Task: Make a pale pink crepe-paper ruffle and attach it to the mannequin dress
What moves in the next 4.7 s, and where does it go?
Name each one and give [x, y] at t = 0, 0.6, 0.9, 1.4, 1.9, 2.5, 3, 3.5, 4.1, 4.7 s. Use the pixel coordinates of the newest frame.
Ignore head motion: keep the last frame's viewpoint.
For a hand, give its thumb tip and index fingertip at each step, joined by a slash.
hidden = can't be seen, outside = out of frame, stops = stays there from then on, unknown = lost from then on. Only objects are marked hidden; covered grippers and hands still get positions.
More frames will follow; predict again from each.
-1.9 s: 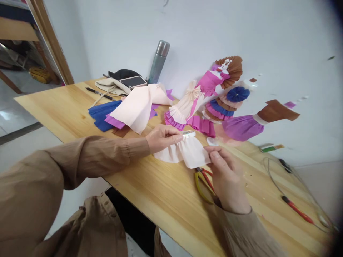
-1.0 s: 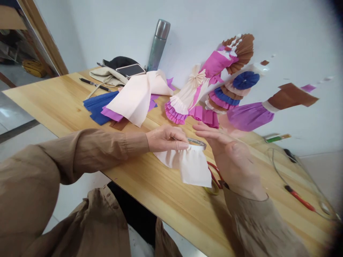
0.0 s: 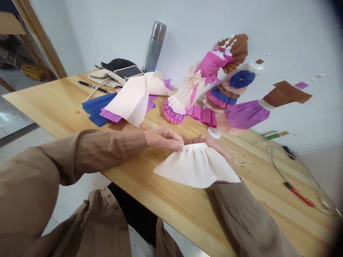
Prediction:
pale pink crepe-paper ruffle: [195, 165] [193, 141] [195, 150] [199, 156] [201, 152] [206, 160] [205, 165] [201, 150] [201, 150] [223, 142]
thin roll of tape: hidden [177, 134] [185, 133] [184, 137] [183, 134] [187, 141] [190, 147] [181, 136] [185, 137] [204, 147]
left hand: [189, 152]/[173, 156] [188, 130]/[178, 138] [188, 144]/[183, 147] [185, 151]/[178, 155] [185, 150]/[178, 151] [184, 159]/[182, 158] [184, 161]/[181, 162] [184, 148]/[174, 154] [184, 149]/[179, 154] [212, 141]/[204, 145]
right hand: [207, 135]/[206, 151] [261, 141]/[232, 152] [221, 148]/[196, 154] [220, 148]/[211, 147] [220, 150]/[221, 159] [228, 146]/[216, 144] [224, 150]/[219, 150] [212, 158]/[205, 159] [236, 146]/[229, 155] [214, 171]/[207, 158]

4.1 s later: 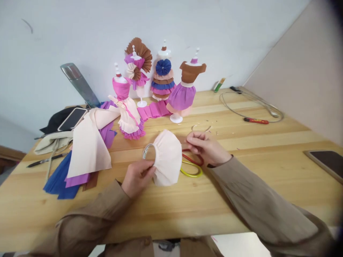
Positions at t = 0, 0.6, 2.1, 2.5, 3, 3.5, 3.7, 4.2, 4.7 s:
pale pink crepe-paper ruffle: [168, 156] [174, 145] [179, 113] [181, 113] [183, 112] [194, 124] [196, 125] [196, 126] [198, 128]
thin roll of tape: [150, 154] [163, 159] [173, 130] [174, 130] [171, 125] [177, 133] stops
scissors with yellow and red handles: [188, 164] [191, 167] [202, 149] [202, 149] [196, 156] [197, 161] stops
left hand: [155, 167]/[155, 173] [165, 152]/[164, 154] [184, 123]/[177, 122] [185, 123]/[178, 122] [181, 114]/[178, 119] [191, 125]/[183, 132] [193, 130]/[187, 134] [198, 133]/[186, 137] [197, 136]/[187, 137]
right hand: [184, 140]/[188, 146] [189, 163]/[180, 153] [197, 150]/[188, 143] [196, 150]/[188, 144] [193, 159]/[185, 144] [199, 147]/[197, 136] [202, 143]/[205, 143] [208, 141]/[213, 142] [231, 134]/[211, 138]

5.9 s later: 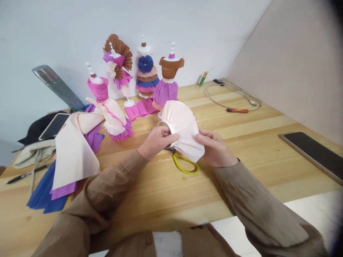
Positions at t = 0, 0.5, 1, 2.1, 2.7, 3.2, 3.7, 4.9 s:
pale pink crepe-paper ruffle: [184, 128] [187, 132] [191, 135] [187, 134] [190, 135] [187, 135] [183, 141] [189, 148]
thin roll of tape: [164, 133] [166, 134] [171, 134] [167, 129] [168, 130] [165, 127] [167, 130] [172, 141]
left hand: [184, 136]/[176, 139] [187, 140]/[178, 142] [190, 145]/[183, 144] [177, 134]/[169, 139] [179, 138]/[168, 142] [175, 136]/[166, 141] [174, 131]/[167, 137] [178, 139]/[182, 140]
right hand: [196, 135]/[189, 136] [196, 135]/[198, 136] [196, 135]/[193, 133] [194, 138]/[193, 137] [200, 135]/[192, 134] [195, 137]/[193, 136] [194, 134]/[195, 137] [189, 134]/[187, 131]

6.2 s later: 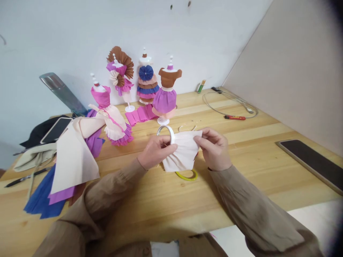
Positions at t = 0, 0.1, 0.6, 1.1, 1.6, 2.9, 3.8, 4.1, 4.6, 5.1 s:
pale pink crepe-paper ruffle: [183, 150] [183, 150] [178, 144] [165, 133] [166, 132] [176, 131] [183, 129] [181, 126] [174, 125] [179, 135]
thin roll of tape: [166, 137] [165, 137] [159, 139] [150, 140] [152, 143] [161, 148] [167, 147] [167, 145] [159, 142] [160, 149]
scissors with yellow and red handles: [185, 174] [185, 174] [185, 174] [177, 162] [175, 164] [175, 172] [181, 168] [185, 168] [191, 166] [204, 159]
left hand: [181, 148]/[175, 152] [181, 147]/[175, 151] [172, 135]/[170, 140] [149, 124]/[156, 123] [153, 129]/[159, 118] [160, 140]/[156, 136] [165, 134]/[168, 135] [165, 133]/[168, 132] [161, 129]/[157, 134] [168, 136]/[162, 140]
right hand: [193, 137]/[197, 138] [193, 138]/[197, 138] [188, 143]/[189, 145] [181, 155]/[177, 152] [178, 166]/[172, 154] [165, 160]/[173, 154] [167, 160]/[176, 150] [172, 156]/[179, 148] [178, 155]/[189, 148] [188, 148]/[205, 143]

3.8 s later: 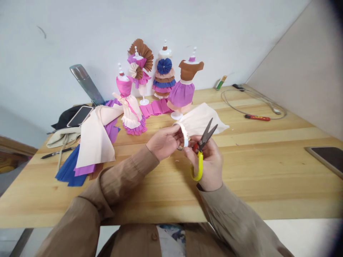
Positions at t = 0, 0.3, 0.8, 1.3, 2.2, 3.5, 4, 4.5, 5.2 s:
pale pink crepe-paper ruffle: [201, 120] [199, 117] [192, 115] [195, 126] [193, 130] [184, 114] stops
thin roll of tape: [182, 136] [183, 135] [175, 131] [176, 137] [170, 131] [165, 127] stops
scissors with yellow and red handles: [200, 151] [204, 150] [211, 148] [224, 145] [233, 140] [185, 145] stops
left hand: [181, 124]/[185, 125] [182, 124]/[185, 122] [178, 118]/[174, 123] [184, 126]/[178, 129] [187, 125]/[172, 130] [168, 115]/[166, 118] [169, 114]/[166, 118] stops
right hand: [181, 148]/[191, 140] [187, 145]/[195, 138] [193, 144]/[205, 140] [204, 139]/[222, 136] [213, 136]/[226, 131] [184, 141]/[173, 142] [182, 142]/[174, 144] stops

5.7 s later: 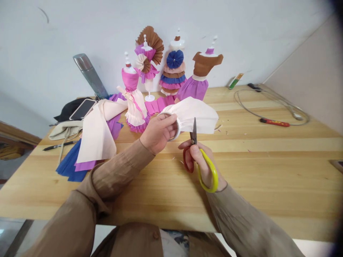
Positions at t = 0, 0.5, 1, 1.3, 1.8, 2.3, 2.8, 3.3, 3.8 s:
pale pink crepe-paper ruffle: [193, 115] [192, 115] [191, 116] [192, 118] [196, 121] stops
left hand: [179, 113]/[173, 119] [179, 114]/[172, 119] [176, 114]/[172, 118] [178, 116]/[175, 119] [183, 118]/[177, 124] [184, 118]/[176, 123] [182, 118]/[175, 123] [189, 119]/[176, 124] [188, 119]/[176, 124]

